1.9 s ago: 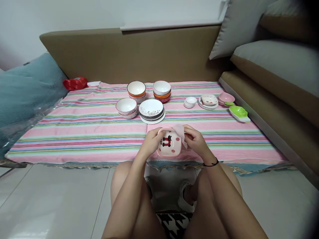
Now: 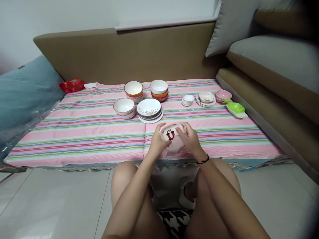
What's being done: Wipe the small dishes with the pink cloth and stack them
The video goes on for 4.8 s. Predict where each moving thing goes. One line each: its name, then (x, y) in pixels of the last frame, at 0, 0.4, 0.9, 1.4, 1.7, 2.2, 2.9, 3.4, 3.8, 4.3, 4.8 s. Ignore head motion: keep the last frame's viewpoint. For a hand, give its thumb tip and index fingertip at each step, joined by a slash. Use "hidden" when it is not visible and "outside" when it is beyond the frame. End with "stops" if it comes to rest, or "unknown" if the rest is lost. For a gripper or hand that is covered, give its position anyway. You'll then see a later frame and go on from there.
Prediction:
pink square dish with cat picture: (171, 134) (166, 129) (170, 134) (169, 136) (170, 138) (170, 143) (171, 132) (171, 139) (172, 143) stops
left hand: (171, 142)/(166, 124) (168, 139)/(161, 124) (169, 130)/(172, 124) (167, 129)/(172, 126) (167, 129)/(172, 128) (169, 130)/(170, 126) (169, 130)/(166, 122) (168, 130)/(166, 124) (172, 131)/(168, 123) (168, 133)/(168, 135) (167, 132)/(163, 137)
right hand: (178, 128)/(177, 125) (176, 135)/(174, 125) (176, 130)/(186, 137) (175, 131)/(178, 134) (178, 128)/(183, 137) (173, 133)/(172, 133) (182, 126)/(179, 125) (182, 125)/(177, 121) (175, 132)/(172, 124) (177, 133)/(177, 123) (175, 132)/(183, 138)

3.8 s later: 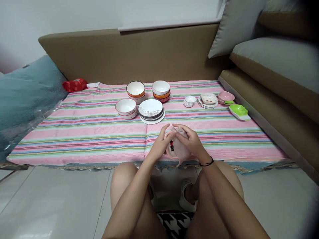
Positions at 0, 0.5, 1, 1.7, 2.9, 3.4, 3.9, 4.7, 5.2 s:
pink square dish with cat picture: (174, 145) (173, 143) (172, 143) (174, 136) (172, 137) (172, 137) (172, 135) (173, 147) (174, 150)
thin pink cloth: (180, 143) (179, 139) (178, 142) (181, 142) (183, 140) (182, 138) (184, 135) (182, 140) (184, 143)
left hand: (174, 132)/(171, 124) (170, 134)/(170, 136) (169, 133)/(165, 138) (173, 130)/(171, 131) (167, 128)/(169, 140) (168, 128)/(168, 139) (165, 126)/(168, 137) (174, 133)/(173, 143) (177, 136)/(178, 145)
right hand: (177, 133)/(174, 125) (179, 134)/(179, 125) (177, 133)/(185, 140) (182, 129)/(184, 135) (183, 128)/(179, 127) (182, 128)/(183, 134) (186, 125)/(181, 126) (179, 133)/(178, 136) (177, 133)/(177, 138)

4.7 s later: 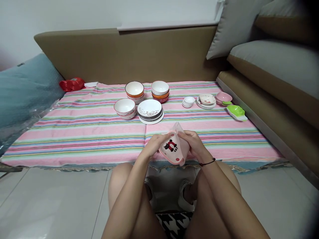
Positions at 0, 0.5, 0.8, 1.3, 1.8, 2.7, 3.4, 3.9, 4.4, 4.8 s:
pink square dish with cat picture: (172, 147) (174, 150) (172, 141) (168, 139) (173, 147) (170, 137) (170, 140) (175, 149) (172, 145) (171, 146)
left hand: (173, 133)/(173, 143) (177, 136)/(177, 146) (169, 129)/(173, 133) (163, 126)/(168, 132) (174, 133)/(177, 140) (162, 124)/(167, 130) (163, 126)/(168, 130) (171, 132)/(174, 139) (174, 133)/(172, 144) (174, 134)/(169, 147)
right hand: (178, 133)/(177, 136) (177, 133)/(176, 138) (180, 129)/(180, 133) (181, 130)/(181, 133) (177, 133)/(176, 135) (182, 128)/(186, 134) (181, 131)/(180, 134) (178, 133)/(175, 137) (176, 131)/(177, 134) (177, 133)/(179, 135)

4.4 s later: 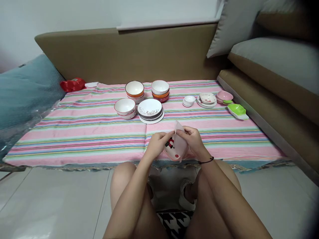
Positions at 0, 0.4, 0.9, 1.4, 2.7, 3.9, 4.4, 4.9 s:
pink square dish with cat picture: (172, 144) (172, 146) (168, 139) (170, 142) (167, 141) (171, 150) (170, 152) (169, 140)
left hand: (174, 132)/(173, 143) (174, 133)/(170, 146) (164, 126)/(166, 136) (169, 129)/(166, 141) (164, 127)/(165, 137) (172, 136)/(167, 148) (172, 137)/(167, 149) (166, 127)/(168, 136)
right hand: (176, 131)/(177, 133) (177, 132)/(180, 134) (178, 131)/(181, 134) (178, 132)/(176, 129) (175, 132)/(179, 134) (174, 135)/(174, 137) (172, 137)/(173, 137) (177, 131)/(178, 132)

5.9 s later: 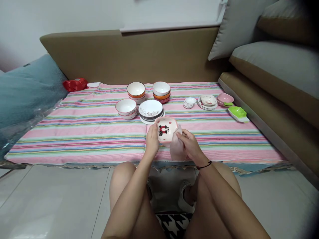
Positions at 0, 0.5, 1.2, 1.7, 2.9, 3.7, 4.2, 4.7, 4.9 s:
pink square dish with cat picture: (165, 129) (170, 135) (164, 129) (170, 131) (168, 133) (168, 138) (165, 131) (170, 140) (168, 135)
thin pink cloth: (177, 145) (184, 142) (177, 144) (182, 143) stops
left hand: (156, 123)/(161, 123) (165, 126)/(170, 130) (155, 124)/(160, 129) (165, 127)/(167, 128) (163, 127)/(166, 126) (165, 128)/(168, 130) (159, 125)/(161, 125) (168, 130)/(170, 132) (162, 127)/(166, 129)

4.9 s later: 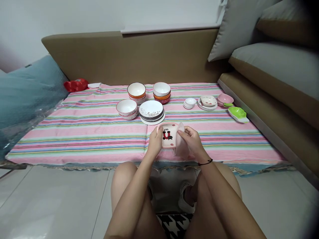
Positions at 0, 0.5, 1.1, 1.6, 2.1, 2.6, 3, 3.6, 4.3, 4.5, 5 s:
pink square dish with cat picture: (168, 135) (169, 132) (170, 137) (165, 131) (168, 134) (168, 136) (167, 130) (173, 128) (168, 126) (171, 129) (167, 127)
left hand: (162, 127)/(167, 129) (163, 129)/(164, 128) (166, 132)/(168, 133) (160, 128)/(161, 125) (163, 130)/(166, 127) (160, 124)/(166, 129) (155, 124)/(163, 124) (175, 135)/(171, 128) (172, 136)/(168, 127) (171, 139)/(169, 131) (168, 135)/(166, 126)
right hand: (178, 131)/(178, 131) (180, 130)/(181, 131) (179, 130)/(181, 130) (177, 133)/(178, 131) (179, 131)/(179, 131) (178, 132)/(178, 131) (179, 130)/(180, 131) (185, 127)/(186, 127) (180, 130)/(181, 131) (182, 129)/(184, 129) (179, 130)/(181, 130)

